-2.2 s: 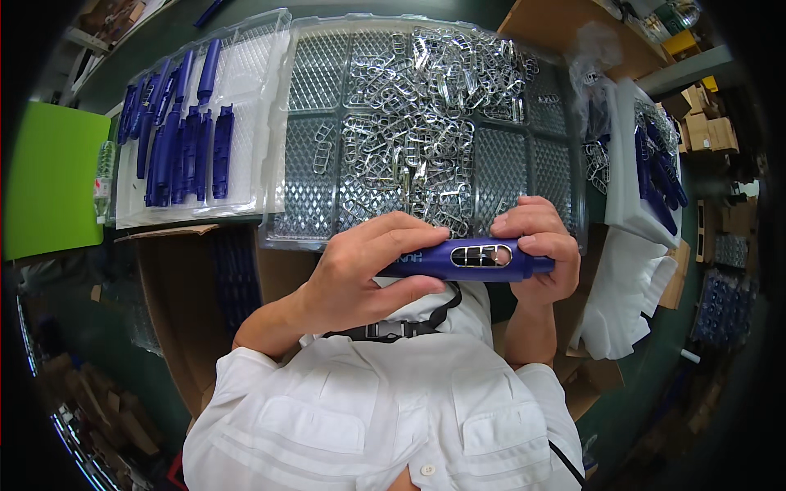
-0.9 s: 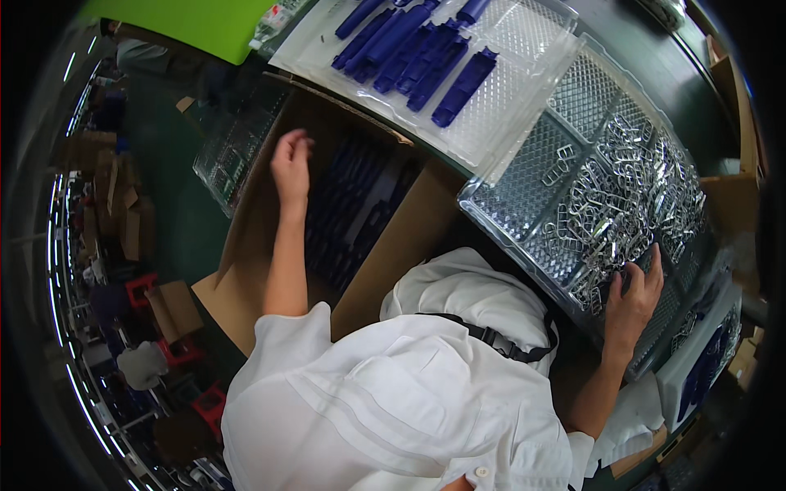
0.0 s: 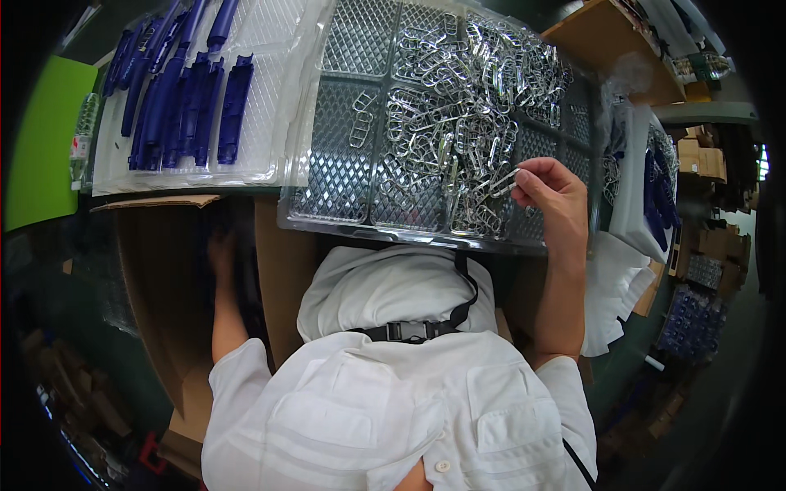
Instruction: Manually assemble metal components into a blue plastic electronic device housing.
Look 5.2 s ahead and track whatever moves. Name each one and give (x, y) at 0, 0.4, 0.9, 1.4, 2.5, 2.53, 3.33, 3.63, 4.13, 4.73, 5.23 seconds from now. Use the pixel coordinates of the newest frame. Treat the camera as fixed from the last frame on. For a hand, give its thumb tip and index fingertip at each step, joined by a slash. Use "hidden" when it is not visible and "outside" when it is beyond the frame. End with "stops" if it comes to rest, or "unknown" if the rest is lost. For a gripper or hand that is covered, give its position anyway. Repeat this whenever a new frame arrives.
blue plastic housing: hidden (223, 256) (519, 255) (507, 243) (519, 199) (512, 186) outside stops
chrome button frame: (504, 183) (525, 205) (497, 242) (483, 234) (501, 196) (496, 187) hidden hidden hidden hidden hidden
chrome button frame: hidden hidden hidden hidden hidden hidden hidden hidden (491, 157) (513, 172) (529, 178)
left hand: (231, 231)/(222, 228) (208, 267)/(223, 228) (455, 258)/(482, 228) (463, 250)/(471, 233) (451, 215)/(479, 169) (448, 205)/(476, 156) outside (140, 221)/(133, 214) (232, 223)/(223, 227) (212, 242)/(203, 238) (262, 217)/(308, 194)
right hand: (522, 170)/(519, 165) (537, 199)/(540, 188) (520, 237)/(532, 232) (509, 222)/(535, 209) (517, 210)/(541, 178) (511, 211)/(530, 180) (493, 202)/(494, 189) (508, 180)/(510, 154) (500, 176)/(499, 167) (521, 180)/(519, 174) (546, 187)/(551, 177)

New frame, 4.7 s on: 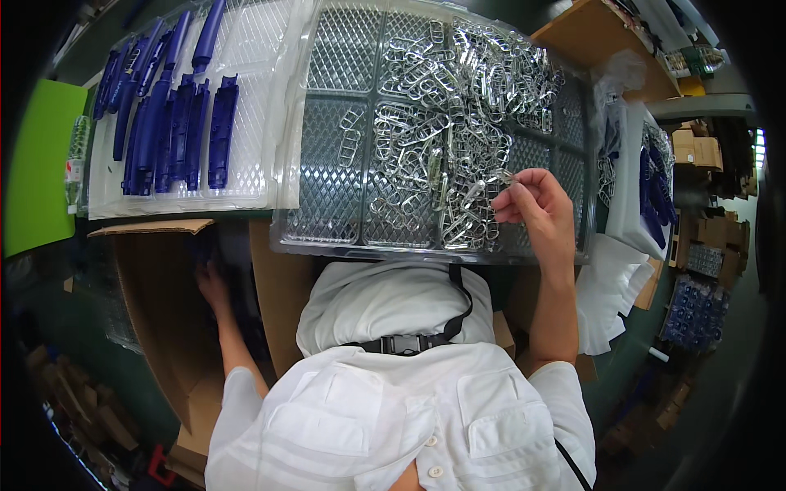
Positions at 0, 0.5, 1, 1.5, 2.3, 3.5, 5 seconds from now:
blue plastic housing: hidden (277, 236) (489, 243) (493, 242) (493, 236) (447, 134) hidden
chrome button frame: (502, 180) (519, 188) (526, 245) (501, 249) hidden (482, 132) hidden
left hand: (207, 263)/(198, 259) (252, 248)/(296, 222) (481, 253)/(500, 234) (471, 265)/(493, 241) (488, 248)/(479, 251) (439, 165)/(445, 107) (222, 247)/(217, 245)
right hand: (511, 188)/(509, 182) (536, 195)/(541, 185) (543, 251)/(555, 246) (531, 240)/(538, 236) (514, 237)/(533, 220) (479, 224)/(483, 201) (509, 197)/(503, 177)

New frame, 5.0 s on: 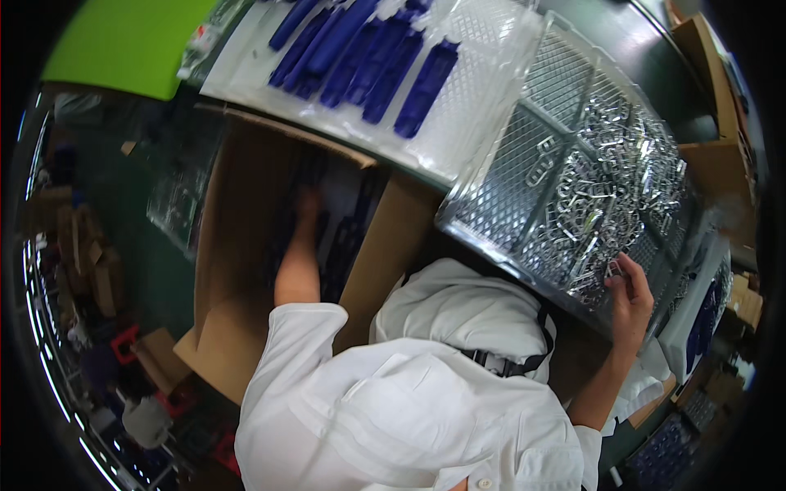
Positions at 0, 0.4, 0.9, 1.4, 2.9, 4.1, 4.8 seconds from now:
blue plastic housing: hidden hidden (286, 215) (515, 238) (557, 282) (550, 276) (548, 262)
chrome button frame: (613, 269) (615, 291) (618, 267) (634, 309) (626, 318) hidden (632, 302)
left hand: (322, 185)/(317, 180) (321, 182)/(310, 177) (312, 246)/(332, 197) (600, 289)/(610, 270) (594, 325)/(615, 308) (600, 323)/(603, 309) (601, 301)/(632, 267)
right hand: (621, 279)/(624, 261) (620, 290)/(620, 285) (628, 278)/(630, 258) (636, 312)/(646, 286) (637, 318)/(648, 321) (631, 314)/(655, 307) (634, 298)/(654, 282)

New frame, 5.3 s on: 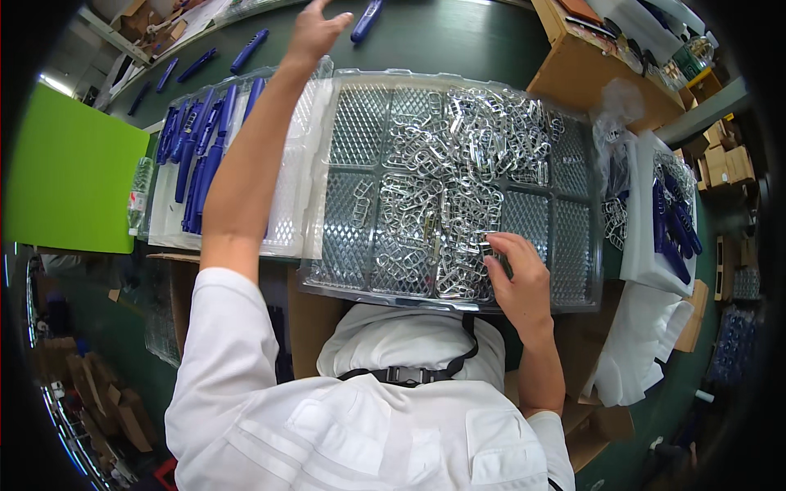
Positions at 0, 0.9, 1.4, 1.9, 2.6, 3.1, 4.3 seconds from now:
blue plastic housing: hidden hidden hidden hidden (493, 291) (502, 290) (482, 267)
chrome button frame: hidden hidden (494, 244) (505, 245) (530, 301) (511, 298) hidden
left hand: (346, 14)/outside (267, 299)/(267, 298) (259, 274)/(249, 273) (239, 286)/(237, 279) (467, 321)/(497, 284) (479, 320)/(502, 287) (475, 273)/(472, 273)
right hand: (492, 259)/(495, 240) (503, 223)/(494, 193) (505, 239)/(504, 231) (521, 239)/(521, 232) (548, 298)/(561, 289) (533, 291)/(541, 289) (499, 270)/(515, 257)

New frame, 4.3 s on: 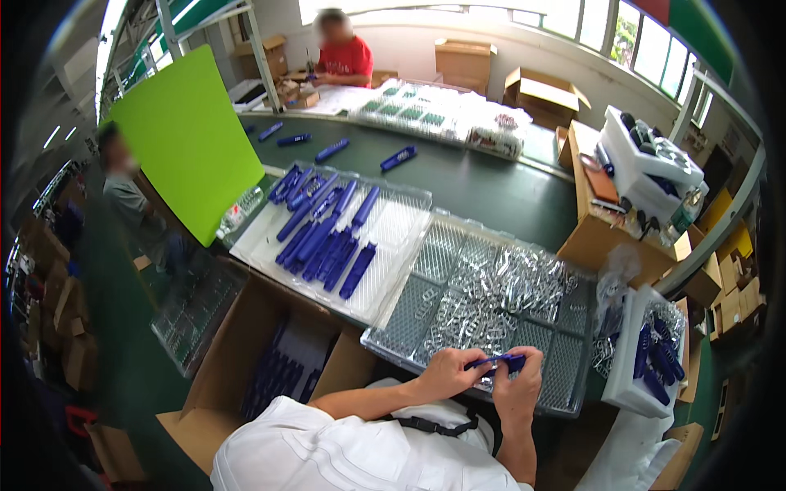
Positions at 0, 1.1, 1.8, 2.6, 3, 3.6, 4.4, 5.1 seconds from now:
blue plastic housing: (494, 365) (509, 372) (493, 304) (413, 188) hidden hidden hidden hidden
blue plastic housing: hidden hidden hidden hidden hidden hidden (287, 344) (475, 364)
chrome button frame: hidden (520, 361) (507, 304) hidden hidden hidden hidden hidden
chrome button frame: hidden hidden hidden hidden hidden (531, 356) (485, 353) (495, 372)
left hand: (490, 364)/(487, 366) (481, 368)/(504, 344) (476, 308)/(488, 282) (312, 240)/(311, 223) (273, 370)/(270, 366) (314, 390)/(308, 385) (282, 336)/(298, 335) (459, 380)/(475, 364)
right hand: (506, 363)/(519, 353) (527, 367)/(545, 359) (500, 370)/(503, 359) (496, 368)/(494, 353) (500, 355)/(501, 345) (531, 356)/(532, 353) (495, 359)/(497, 357) (503, 373)/(510, 360)

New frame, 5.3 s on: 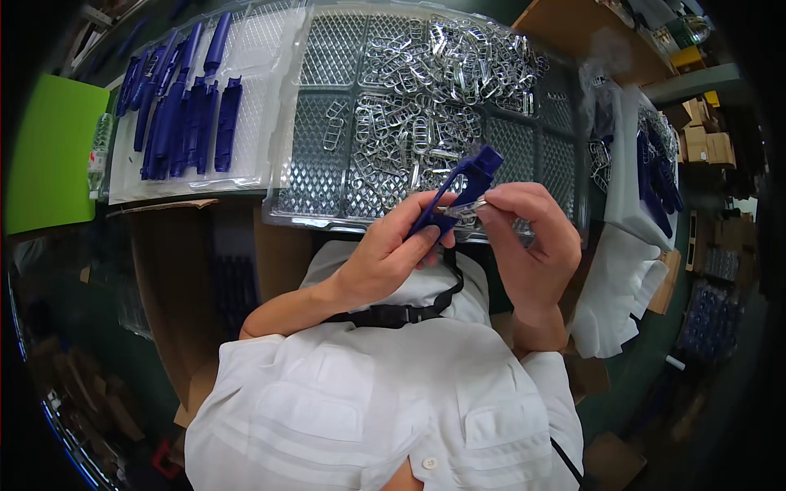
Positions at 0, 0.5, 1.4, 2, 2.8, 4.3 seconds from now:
blue plastic housing: (450, 199) (455, 208) (418, 202) (475, 234) (481, 212) outside
chrome button frame: (464, 209) (455, 208) (475, 225) (489, 238) (507, 204) hidden
left hand: (432, 230)/(451, 201) (437, 233)/(455, 211) (448, 205)/(454, 216) (460, 261)/(471, 204) (449, 237)/(477, 187) (250, 281)/(248, 281)
right hand: (481, 215)/(488, 196) (481, 199)/(487, 191) (464, 204)/(493, 179) (509, 221)/(530, 207) (518, 195)/(534, 179) (485, 154)/(483, 145)

